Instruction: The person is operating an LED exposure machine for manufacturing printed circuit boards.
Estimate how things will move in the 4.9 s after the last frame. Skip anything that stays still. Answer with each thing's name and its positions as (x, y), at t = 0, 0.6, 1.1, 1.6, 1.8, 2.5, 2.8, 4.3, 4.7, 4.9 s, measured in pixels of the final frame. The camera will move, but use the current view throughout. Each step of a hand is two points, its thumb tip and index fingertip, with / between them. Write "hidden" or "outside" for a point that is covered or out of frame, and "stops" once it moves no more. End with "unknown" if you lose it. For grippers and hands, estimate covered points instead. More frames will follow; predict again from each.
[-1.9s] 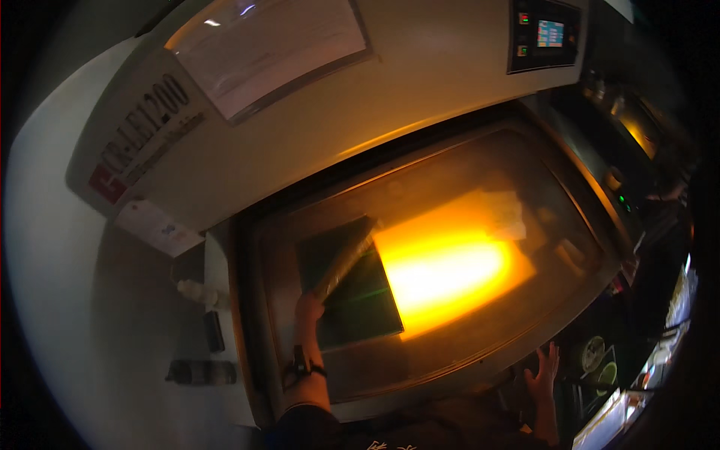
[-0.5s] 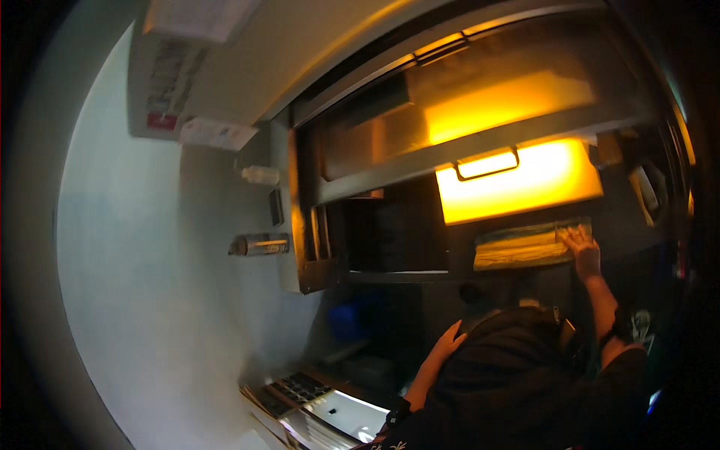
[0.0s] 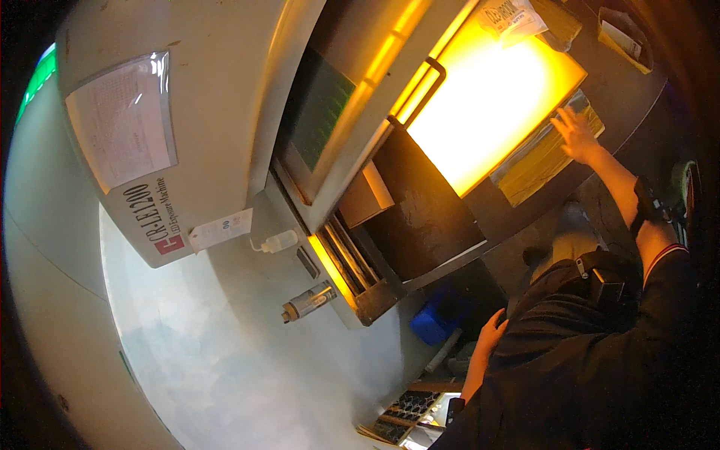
large green grid-patterned circuit board: (318, 112) (318, 112) (318, 112) (318, 112) (373, 193) (350, 196) (356, 215) (541, 449) stops
exposure frame with clear lid and black handle: (366, 73) (366, 185) (375, 238) (299, 270) (240, 286) (197, 266) (224, 172) stops
left hand: (504, 322)/(500, 310) (445, 350)/(446, 349) (417, 321)/(412, 312) (383, 271)/(361, 274) (374, 272)/(366, 276) (346, 276)/(344, 276) (351, 289)/(340, 277) (451, 386)/(457, 381) (456, 398)/(460, 394) (461, 402)/(466, 395)
right hand: (568, 146)/(553, 119) (501, 207)/(504, 191) (518, 310)/(528, 302) (374, 380)/(352, 398) (296, 395)/(274, 411) (168, 404)/(132, 389) (367, 275)/(317, 287) (514, 402)/(510, 398) (483, 402)/(482, 400) (464, 397)/(466, 395)

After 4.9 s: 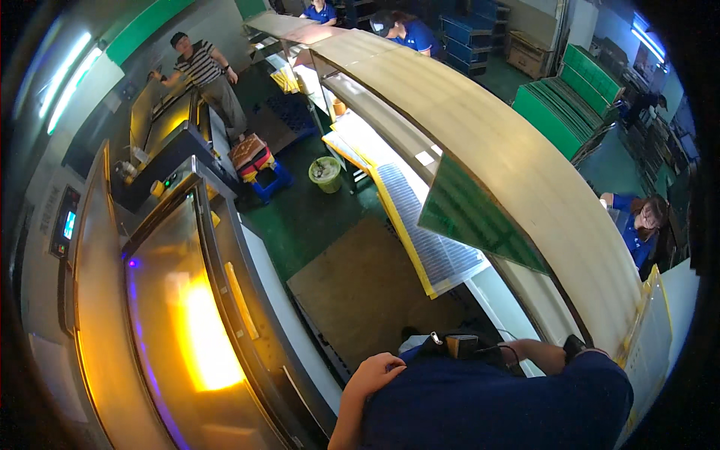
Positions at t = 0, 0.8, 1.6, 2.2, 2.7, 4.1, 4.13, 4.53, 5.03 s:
left hand: (404, 368)/(402, 364) (370, 418)/(367, 410) outside outside outside outside outside (270, 406)/(268, 407) (281, 417)/(279, 416)
right hand: (494, 365)/(491, 364) (487, 370)/(481, 357) (391, 401)/(377, 398) (338, 366)/(334, 372) (273, 385)/(267, 394) (264, 384)/(261, 382) (270, 384)/(267, 380) (322, 304)/(330, 303) (357, 340)/(368, 341)

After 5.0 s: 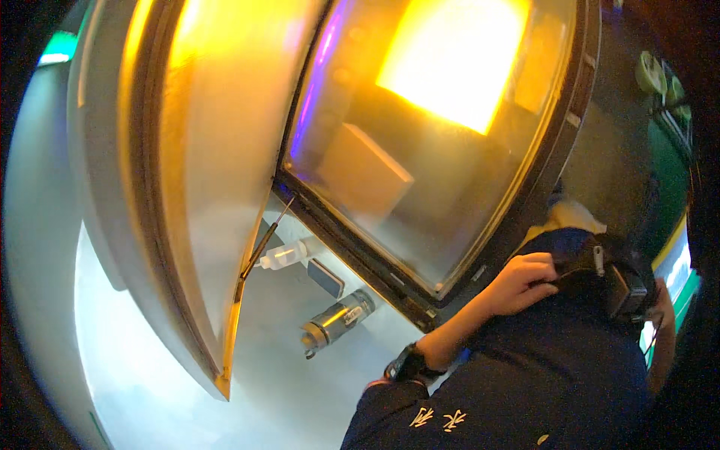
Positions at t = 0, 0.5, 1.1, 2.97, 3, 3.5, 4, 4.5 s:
left hand: (552, 293)/(547, 284) (459, 371)/(459, 360) (443, 382)/(440, 370) (433, 368)/(430, 357) (437, 364)/(434, 354) (541, 283)/(536, 273) (574, 305)/(572, 291) (506, 324)/(505, 318)
right hand: (639, 304)/(632, 305) (592, 337)/(588, 316) (568, 341)/(552, 321) (557, 336)/(555, 313) (565, 338)/(568, 313) (608, 317)/(613, 307) (606, 343)/(609, 329) (639, 255)/(629, 231)

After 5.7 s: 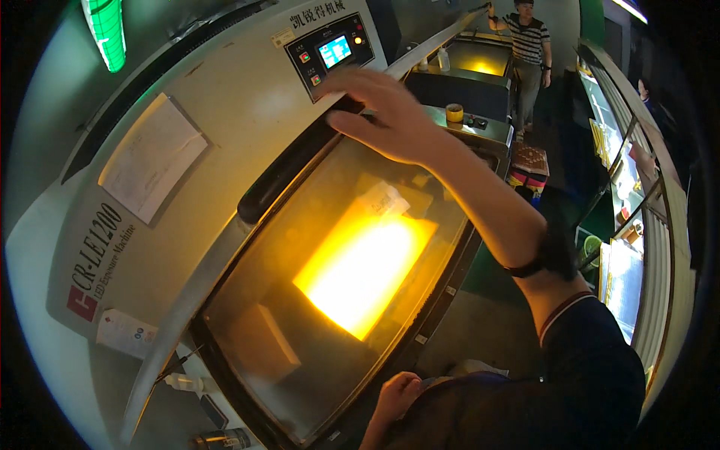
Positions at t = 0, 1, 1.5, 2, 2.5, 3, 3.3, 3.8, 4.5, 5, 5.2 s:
exposure frame with clear lid and black handle: (292, 174) (357, 280) (357, 280) (357, 280) (357, 280) (357, 280) (357, 280) (357, 280) hidden hidden hidden
exposure frame with clear lid and black handle: hidden hidden hidden hidden hidden hidden hidden hidden (292, 245) (298, 280) (304, 289)
left hand: (418, 381)/(418, 381) (435, 349)/(434, 349) (426, 360)/(424, 362) (353, 406)/(336, 416) (234, 397)/(213, 404) (217, 405)/(208, 417) (216, 404)/(206, 415) (220, 391)/(207, 406) (387, 397)/(392, 393) (396, 441)/(399, 434) outside/(387, 449)
right hand: (336, 125)/(329, 95) (475, 128)/(478, 114) unknown

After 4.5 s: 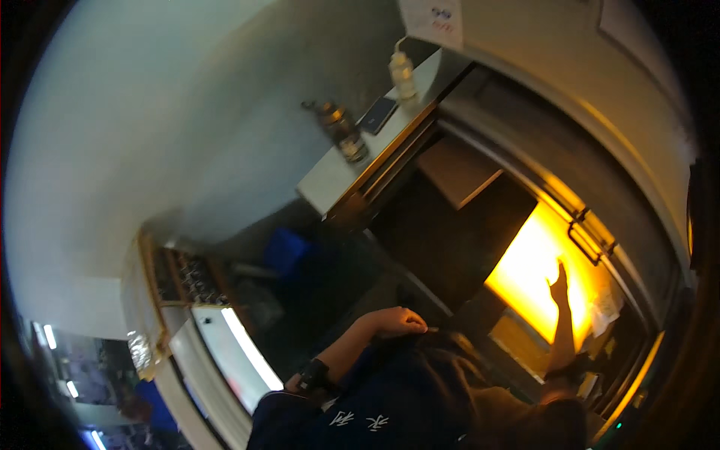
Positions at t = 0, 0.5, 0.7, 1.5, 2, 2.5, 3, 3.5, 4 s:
smaller dark green circuit board: hidden (512, 164) (512, 164) (512, 164) (512, 164) (472, 207) (491, 194) (444, 384) (288, 438)
exposure frame with clear lid and black handle: (574, 197) (544, 209) (541, 218) (549, 232) (582, 212) (602, 205) (564, 192) stops
left hand: (422, 331)/(422, 327) (366, 335)/(372, 331) (348, 320)/(351, 313) (333, 184)/(371, 161) (471, 198)/(453, 174) (427, 209)/(417, 182) (442, 196)/(438, 192) (414, 331)/(428, 333) (334, 413)/(338, 418)
right hand: (543, 277)/(555, 260) (516, 310)/(530, 306) (498, 330)/(514, 332) (582, 380)/(581, 381) (626, 341)/(635, 342) (635, 333)/(644, 339) (570, 381)/(600, 400) (342, 427)/(351, 422) (268, 412)/(277, 407)

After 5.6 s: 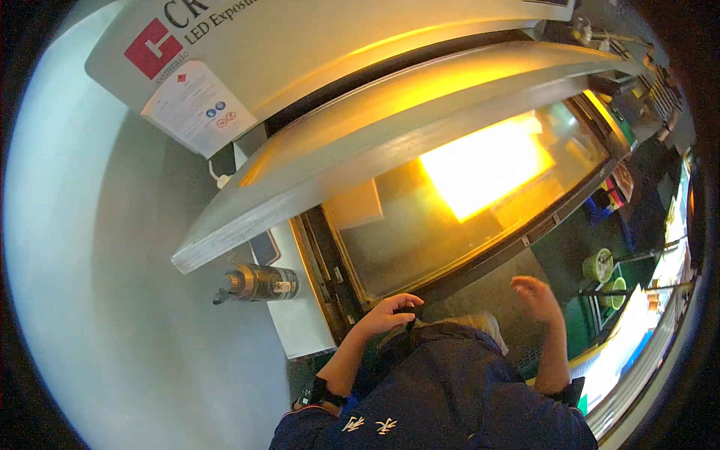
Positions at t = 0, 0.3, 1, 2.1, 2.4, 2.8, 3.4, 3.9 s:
left hand: (414, 314)/(419, 304) (419, 309)/(422, 295) (459, 315)/(459, 310) (458, 275)/(456, 273) (437, 274)/(435, 268) (411, 291)/(408, 284) (425, 268)/(422, 262) (418, 278)/(412, 276)
right hand: (521, 289)/(517, 281) (657, 149)/(661, 118) unknown

